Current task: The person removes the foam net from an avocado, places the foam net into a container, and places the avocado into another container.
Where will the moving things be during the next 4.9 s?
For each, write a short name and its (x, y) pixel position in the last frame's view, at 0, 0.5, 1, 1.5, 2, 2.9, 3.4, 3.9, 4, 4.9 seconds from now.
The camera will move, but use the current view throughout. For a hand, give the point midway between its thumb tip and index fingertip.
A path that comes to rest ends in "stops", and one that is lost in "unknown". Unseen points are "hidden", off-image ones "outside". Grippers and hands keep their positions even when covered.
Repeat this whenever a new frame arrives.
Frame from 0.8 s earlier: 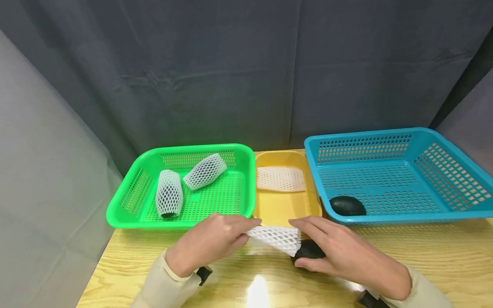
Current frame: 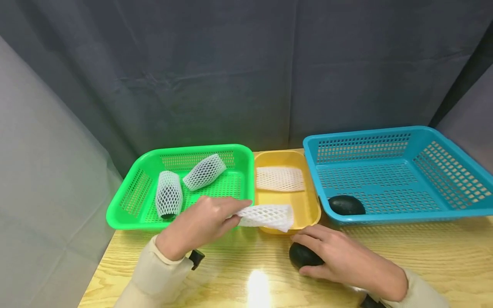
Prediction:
white foam net sleeve: (265, 216) (266, 200) (276, 194) (285, 184) (285, 179) (294, 173) (293, 172) (289, 172) stops
left hand: (252, 208) (256, 195) (265, 189) (272, 181) (272, 177) (284, 170) stops

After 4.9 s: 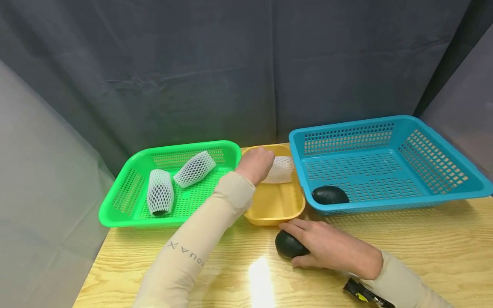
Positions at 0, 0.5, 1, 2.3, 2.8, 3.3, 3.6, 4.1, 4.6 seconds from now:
white foam net sleeve: (276, 166) (276, 162) (277, 172) (276, 175) (274, 175) (269, 177) stops
left hand: (271, 162) (273, 159) (275, 173) (273, 185) (273, 184) (271, 182) (270, 182) (272, 186) (279, 190)

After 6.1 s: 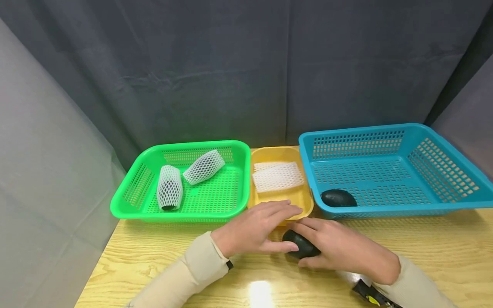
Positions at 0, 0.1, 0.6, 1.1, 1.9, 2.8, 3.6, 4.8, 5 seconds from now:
dark avocado: (301, 244) (301, 244) (302, 240) (306, 227) (316, 203) (328, 181) (328, 167) (326, 168) (326, 172)
left hand: (304, 228) (305, 232) (306, 230) (315, 219) (317, 199) (316, 186) (318, 178) stops
right hand: (299, 242) (298, 241) (301, 237) (304, 227) (316, 204) (327, 181) (327, 170) (323, 171) (324, 174)

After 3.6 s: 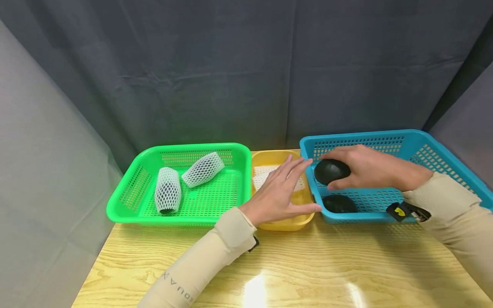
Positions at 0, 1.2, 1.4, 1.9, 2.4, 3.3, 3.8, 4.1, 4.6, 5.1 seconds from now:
dark avocado: (334, 172) (329, 173) (329, 177) (331, 181) (331, 188) stops
left hand: (321, 182) (324, 184) (323, 184) (322, 182) (317, 183) (304, 179) (287, 173) (275, 166) (264, 157) unknown
right hand: (328, 175) (323, 175) (324, 178) (326, 182) (324, 179) (325, 166) (312, 166) (303, 167) (291, 172) unknown

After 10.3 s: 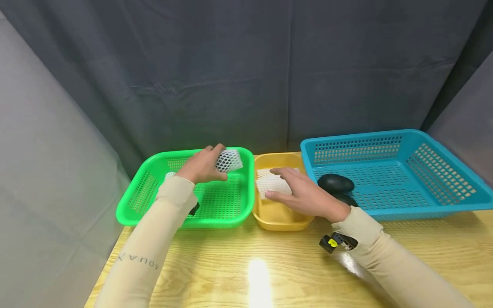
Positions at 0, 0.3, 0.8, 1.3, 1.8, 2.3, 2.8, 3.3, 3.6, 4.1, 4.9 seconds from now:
avocado in white foam net: (221, 163) (225, 163) (230, 164) (236, 166) (240, 170) (249, 179) (259, 191) (270, 205) (275, 213) (283, 229) (285, 240)
left hand: (234, 164) (236, 164) (241, 164) (247, 166) (252, 169) (262, 178) (273, 190) (280, 203) (285, 212) (292, 226) (292, 236)
right hand: (275, 181) (278, 182) (282, 182) (286, 184) (293, 186) (294, 189) (292, 193) (293, 204) (292, 212) (293, 227) (297, 239)

